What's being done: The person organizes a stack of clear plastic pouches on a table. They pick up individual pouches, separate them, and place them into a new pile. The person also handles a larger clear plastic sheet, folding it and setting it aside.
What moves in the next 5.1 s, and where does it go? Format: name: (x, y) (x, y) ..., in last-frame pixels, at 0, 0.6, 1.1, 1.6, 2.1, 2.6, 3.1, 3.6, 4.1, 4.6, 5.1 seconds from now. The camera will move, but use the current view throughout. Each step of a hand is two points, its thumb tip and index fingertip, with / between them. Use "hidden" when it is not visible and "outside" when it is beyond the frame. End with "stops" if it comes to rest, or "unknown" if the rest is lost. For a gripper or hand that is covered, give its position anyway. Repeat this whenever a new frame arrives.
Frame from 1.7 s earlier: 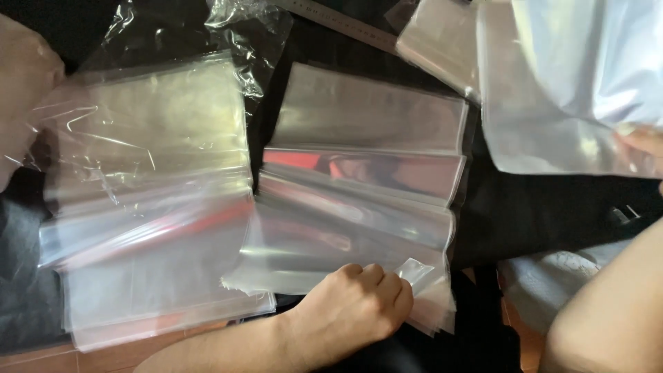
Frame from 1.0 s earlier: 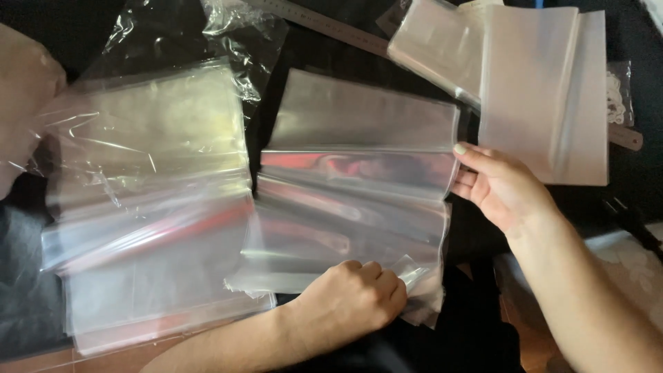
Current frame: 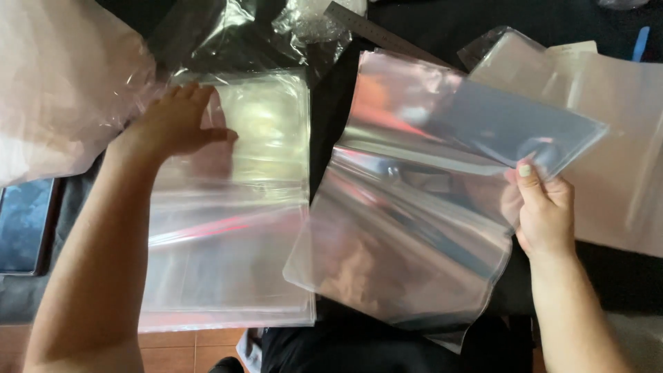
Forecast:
bundle of large clear plastic pouches: (420, 192) (432, 193) (235, 166) (211, 202) (223, 211) (221, 204) stops
stack of smaller clear plastic pouches: (627, 155) (627, 155) (627, 155) (627, 155) (627, 155) (627, 155) (623, 160) (635, 139) (471, 237) (447, 212) (455, 213)
left hand: (233, 137)/(214, 89) (220, 229)/(213, 181) (115, 206)/(132, 196) (129, 214)/(114, 197) (114, 193)/(117, 195) (293, 192)/(248, 131) (593, 163)/(576, 169) (562, 169)/(565, 141) (427, 223)/(442, 196) (410, 192)/(422, 189) (433, 191)/(449, 176)
right hand: (523, 166)/(521, 162) (544, 150)/(541, 161) (329, 112)/(321, 109) (276, 128)/(292, 149) (323, 144)/(342, 132) (444, 159)/(498, 116) outside outside (544, 229)/(547, 199) (546, 240)/(555, 231) outside

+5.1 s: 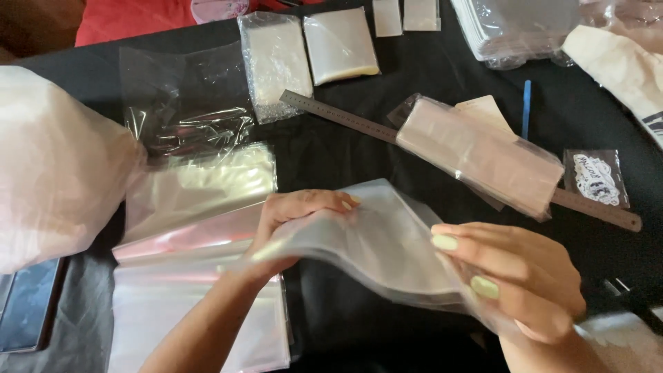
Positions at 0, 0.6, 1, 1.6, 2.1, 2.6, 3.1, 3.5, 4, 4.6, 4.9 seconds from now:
stack of smaller clear plastic pouches: (373, 243) (401, 180) (365, 220) (350, 218) (351, 215) (352, 215) (350, 215) (352, 214) stops
single clear plastic pouch: hidden hidden hidden hidden (354, 214) (464, 175) (448, 210) (448, 210) (448, 210) hidden hidden
single clear plastic pouch: hidden hidden hidden hidden hidden hidden hidden (350, 218) (371, 209) (448, 209) (448, 209)
left hand: (325, 229)/(346, 216) (345, 200)/(349, 200) (333, 209)/(334, 210) (316, 218)/(305, 197) (310, 221)/(294, 192) (312, 222)/(288, 191) (310, 221)/(293, 191) (313, 221)/(295, 191) (295, 208)/(293, 195) (309, 220)/(294, 190) (310, 221)/(296, 191)
right hand: (472, 291)/(487, 282) (447, 171)/(484, 156) (398, 177)/(416, 161) (346, 301)/(338, 291) (348, 294)/(337, 288) (514, 241)/(536, 244) (318, 296)/(316, 271) (316, 292)/(306, 288) (381, 259)/(393, 248) (523, 246)/(531, 229) (317, 308)/(314, 283)

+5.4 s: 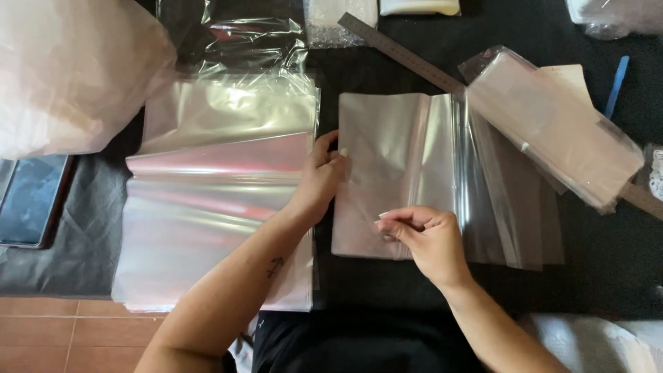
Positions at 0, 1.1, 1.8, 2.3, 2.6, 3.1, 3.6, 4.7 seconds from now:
single clear plastic pouch: (399, 174) (516, 184) (516, 184) hidden hidden hidden hidden hidden
single clear plastic pouch: hidden hidden (403, 175) (526, 170) (511, 187) (511, 187) (511, 187) hidden
single clear plastic pouch: hidden hidden hidden hidden hidden (399, 184) (403, 180) (508, 187)
left hand: (341, 155)/(340, 137) (355, 166)/(342, 135) (355, 160)/(340, 137) (354, 166)/(340, 134) (352, 169)/(342, 135) (351, 168)/(340, 136) (353, 161)/(343, 135) (350, 169)/(341, 136)
right hand: (379, 222)/(379, 217) (355, 250)/(352, 229) (367, 241)/(375, 222) (585, 240)/(597, 239) (581, 238)/(609, 231) (337, 261)/(339, 233) (360, 247)/(371, 226) (341, 247)/(345, 236)

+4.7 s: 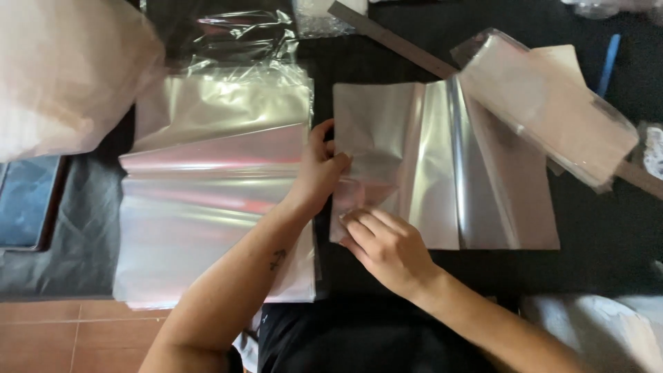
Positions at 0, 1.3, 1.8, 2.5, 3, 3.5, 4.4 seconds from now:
single clear plastic pouch: (394, 166) (518, 136) (509, 168) (509, 168) hidden hidden hidden
single clear plastic pouch: hidden hidden hidden (398, 165) (523, 143) (507, 169) (507, 169)
left hand: (346, 158)/(336, 124) (350, 154)/(333, 124) (347, 158)/(333, 125) (344, 138)/(334, 122) (349, 155)/(332, 123) (350, 157)/(332, 124) (339, 133)/(332, 122)
right hand: (340, 234)/(344, 223) (569, 213)/(586, 210) (359, 247)/(356, 225) (367, 233)/(373, 216) (577, 217)/(589, 214) (353, 251)/(353, 227) (385, 211)/(390, 191)

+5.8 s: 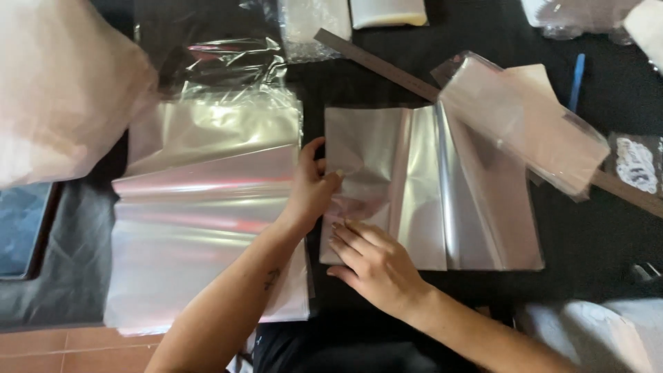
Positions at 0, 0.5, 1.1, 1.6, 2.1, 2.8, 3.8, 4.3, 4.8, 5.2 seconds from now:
single clear plastic pouch: (383, 186) (384, 182) (399, 182) (397, 172) (406, 168) (491, 183) stops
left hand: (338, 175)/(325, 141) (332, 158)/(322, 142) (355, 154)/(358, 165) (352, 153)/(355, 170) (362, 179)/(358, 171) (348, 181)/(354, 185) (338, 180)/(349, 156) (348, 168)/(351, 159) (339, 154)/(328, 143) (352, 154)/(345, 174)
right hand: (330, 267)/(330, 240) (384, 221)/(391, 211) (412, 217)/(434, 212) (384, 213)/(395, 209) (428, 214)/(432, 204) (559, 236)/(578, 231) (543, 244)/(559, 231) (335, 256)/(330, 249) (397, 219)/(406, 209) (389, 218)/(407, 204)

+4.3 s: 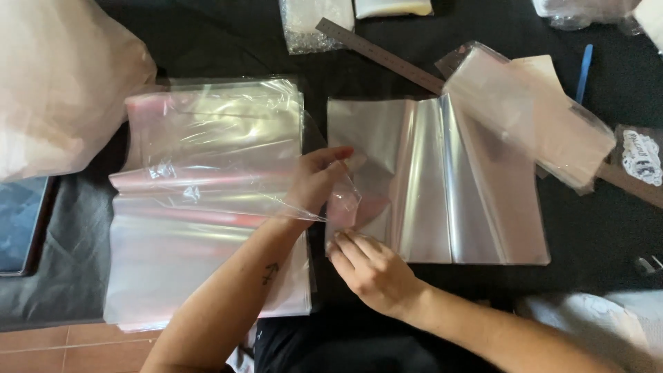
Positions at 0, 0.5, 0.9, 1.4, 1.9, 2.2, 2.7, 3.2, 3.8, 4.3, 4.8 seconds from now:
single clear plastic pouch: (387, 180) (392, 176) (392, 174) (405, 173) (492, 178) (494, 176) (494, 176) (494, 176) hidden hidden hidden
single clear plastic pouch: hidden hidden hidden hidden hidden hidden (387, 179) (414, 180) (504, 176) (495, 177) (495, 177)
left hand: (350, 162)/(352, 152) (340, 147)/(329, 137) (353, 147)/(347, 168) (354, 164)/(355, 162) (352, 161)/(351, 166) (356, 155)/(348, 181) (353, 154)/(351, 184) (360, 159)/(361, 167) (343, 152)/(343, 171) (346, 147)/(346, 177) (343, 144)/(356, 160)
right hand: (337, 251)/(332, 244) (400, 213)/(409, 203) (391, 212)/(409, 198) (429, 207)/(438, 194) (561, 228)/(568, 223) (389, 261)/(399, 236) (340, 251)/(333, 247) (436, 214)/(452, 204) (576, 234)/(579, 233) (332, 274)/(353, 228) (386, 222)/(388, 207)

